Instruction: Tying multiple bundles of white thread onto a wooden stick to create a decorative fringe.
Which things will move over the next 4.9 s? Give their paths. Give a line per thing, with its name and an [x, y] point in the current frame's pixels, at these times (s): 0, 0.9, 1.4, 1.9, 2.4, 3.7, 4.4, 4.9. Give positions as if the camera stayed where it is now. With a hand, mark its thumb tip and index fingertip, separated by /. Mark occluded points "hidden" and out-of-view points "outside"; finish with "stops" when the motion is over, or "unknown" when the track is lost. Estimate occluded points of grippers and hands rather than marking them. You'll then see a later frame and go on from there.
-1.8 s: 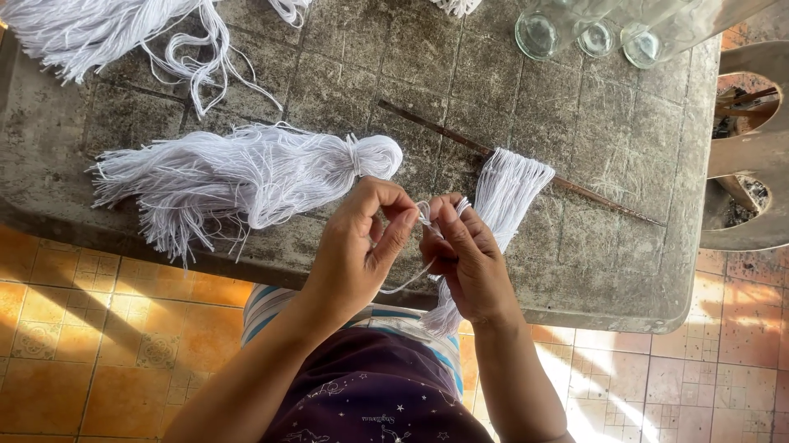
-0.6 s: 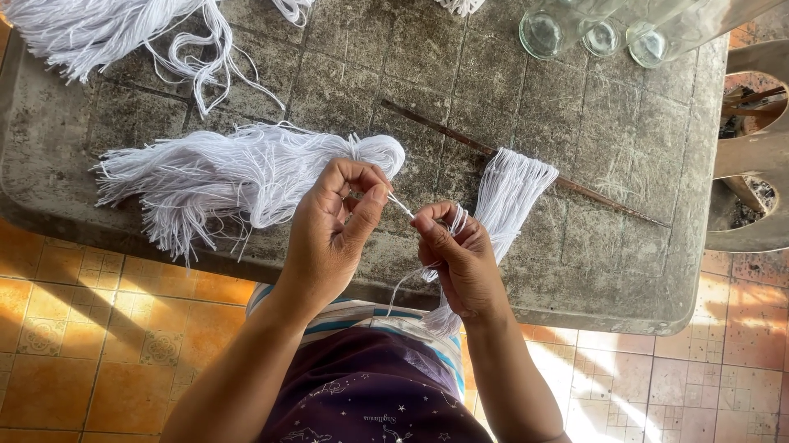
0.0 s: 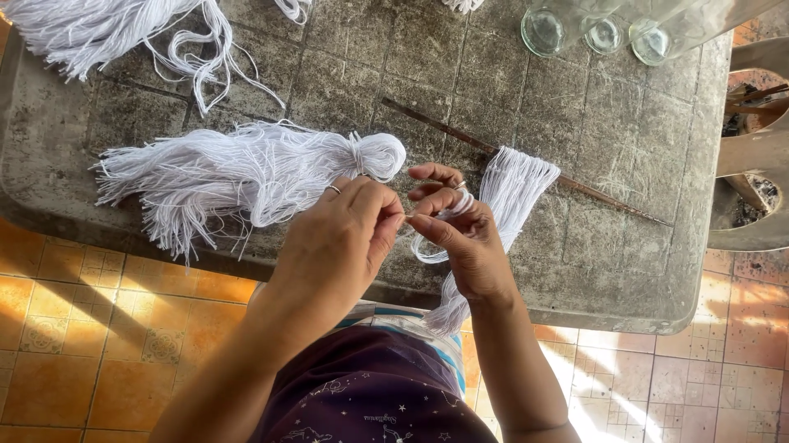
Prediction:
small bunch of white thread strands: [449, 214] [444, 229] [452, 181] [511, 234] [475, 207] [455, 225] [461, 211] [456, 221]
left hand: [395, 216]/[385, 219] [387, 267]/[364, 286] [368, 167]/[367, 161] [401, 188]/[429, 176] [390, 218]/[405, 216] [411, 237]/[413, 239] [406, 251]/[410, 252] [399, 245]/[394, 238]
right hand: [415, 222]/[419, 219] [481, 162]/[459, 154] [411, 181]/[413, 178] [454, 257]/[454, 256] [476, 229]/[487, 230] [420, 212]/[404, 214] [449, 190]/[423, 189] [418, 214]/[408, 209]

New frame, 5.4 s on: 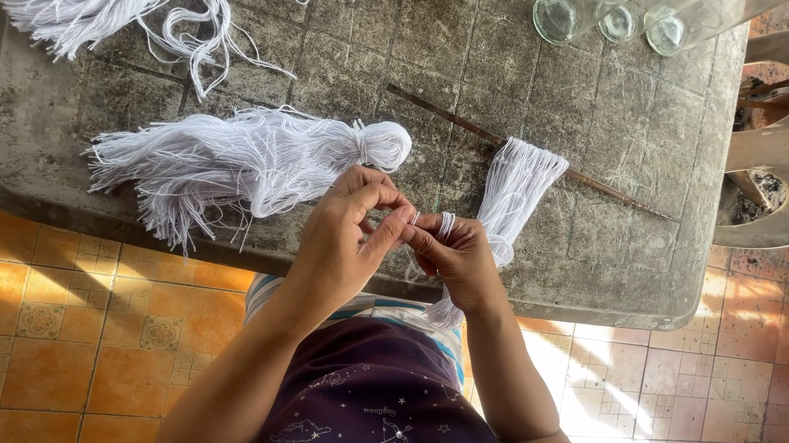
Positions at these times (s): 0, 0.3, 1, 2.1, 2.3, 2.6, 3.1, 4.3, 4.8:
small bunch of white thread strands: [445, 226] [443, 226] [507, 224] [507, 190] [471, 206] [479, 222] [460, 255] [476, 215] [466, 212]
left hand: [409, 210]/[407, 217] [407, 208]/[404, 213] [378, 223]/[381, 198] [387, 197]/[380, 199] [388, 213]/[391, 206] [406, 251]/[413, 256] [424, 249]/[434, 229] [435, 217]/[444, 194] [427, 217]/[427, 216]
right hand: [403, 231]/[401, 233] [400, 230]/[397, 230] [544, 188]/[523, 180] [468, 204]/[498, 160] [407, 209]/[408, 192] [414, 234]/[405, 210] [447, 252]/[457, 234] [453, 210]/[449, 222] [452, 203]/[439, 220]

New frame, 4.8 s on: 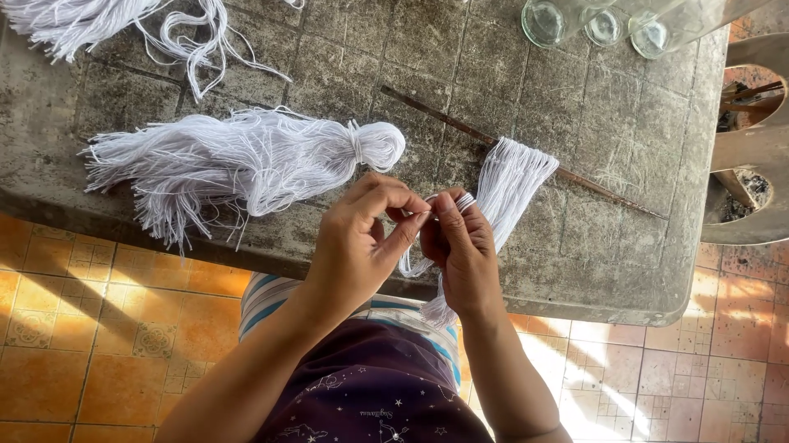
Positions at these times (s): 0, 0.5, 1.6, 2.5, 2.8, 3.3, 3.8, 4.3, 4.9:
small bunch of white thread strands: [459, 207] [452, 213] [442, 215] [454, 220] [444, 232] [424, 216] [421, 211] [446, 206] [499, 202]
left hand: [421, 212]/[421, 210] [397, 197]/[396, 197] [372, 190]/[369, 187] [400, 205]/[379, 199] [387, 206]/[380, 196] [385, 211]/[378, 184] [392, 206]/[403, 173] [417, 232]/[408, 258] [364, 232]/[355, 254]
right hand: [445, 199]/[433, 216] [422, 215]/[417, 212] [393, 212]/[397, 211] [404, 212]/[402, 201] [420, 214]/[418, 207] [423, 211]/[416, 215] [445, 196]/[424, 213] [500, 157]/[450, 136] [652, 153]/[652, 152]

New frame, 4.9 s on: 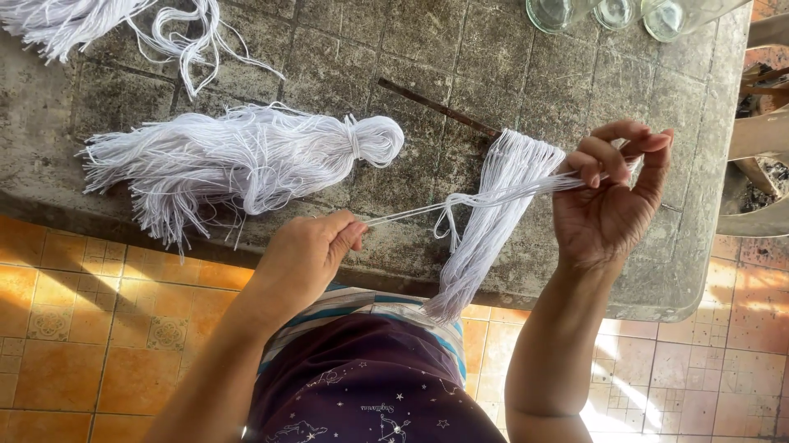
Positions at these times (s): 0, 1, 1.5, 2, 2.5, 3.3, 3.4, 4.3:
small bunch of white thread strands: [499, 197] [431, 146] [519, 289] [552, 202] [448, 203] [450, 211] [446, 212] [451, 207]
left hand: [361, 229]/[353, 251] [361, 155]/[363, 146] [360, 150]/[363, 141] [370, 186]/[392, 161] [385, 188]/[393, 172] [405, 211]/[409, 216] [405, 218]/[408, 224] [400, 216]/[396, 217]
right hand: [662, 144]/[661, 142] [384, 156]/[397, 154] [488, 236]/[498, 248] [524, 163]/[530, 174] [398, 208]/[398, 212] [423, 210]/[408, 206] [416, 208]/[403, 207] [413, 202]/[406, 196]

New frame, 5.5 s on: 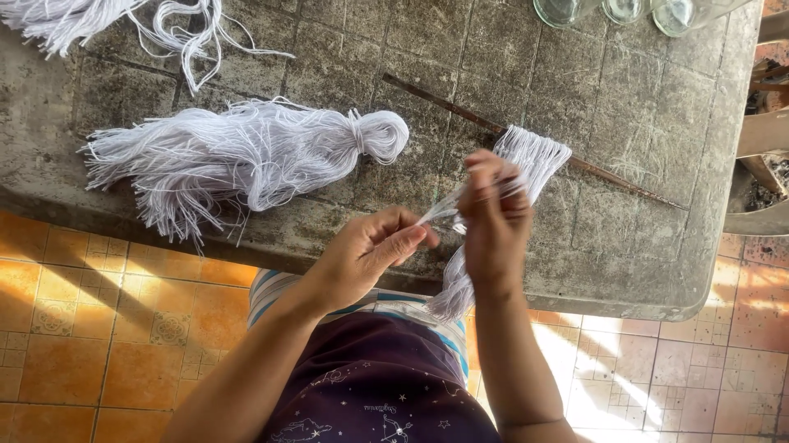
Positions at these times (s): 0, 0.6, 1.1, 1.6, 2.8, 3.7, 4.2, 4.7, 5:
small bunch of white thread strands: [451, 207] [558, 187] [547, 189] [570, 204] [495, 212] [482, 218] [468, 214] [464, 202] [466, 197]
left hand: [415, 232]/[424, 237] [297, 159]/[293, 156] [292, 140]/[294, 135] [310, 172]/[327, 194] [424, 229]/[434, 230] [422, 232]/[431, 216] [426, 247]/[427, 248] [425, 206]/[417, 199] [437, 208]/[449, 189]
right hand: [486, 169]/[473, 173] [547, 167]/[545, 170] [520, 176]/[518, 177] [555, 181]/[558, 188] [455, 214]/[458, 195] [452, 239]/[455, 229] [455, 198]/[458, 198] [444, 218]/[449, 210] [456, 213]/[442, 193]

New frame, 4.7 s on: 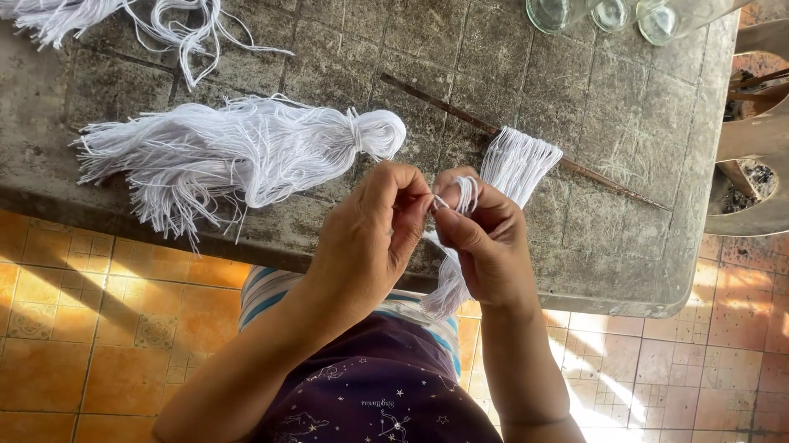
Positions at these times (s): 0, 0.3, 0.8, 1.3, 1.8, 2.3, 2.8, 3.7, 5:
small bunch of white thread strands: [461, 199] [463, 194] [444, 187] [430, 192] [432, 196] [437, 205] [434, 196] [465, 218] [428, 233]
left hand: [424, 203]/[415, 196] [436, 204]/[449, 185] [413, 192]/[412, 197] [389, 181]/[385, 164] [375, 170]/[374, 155] [377, 177]/[373, 164] [401, 210]/[404, 188] [379, 312]/[353, 324] [397, 163]/[394, 166]
right hand: [442, 215]/[446, 207] [453, 210]/[439, 191] [441, 188]/[438, 192] [423, 196]/[423, 205] [423, 206]/[418, 206] [416, 208]/[408, 206] [410, 218]/[415, 214] [559, 127]/[531, 118] [430, 151]/[409, 161]

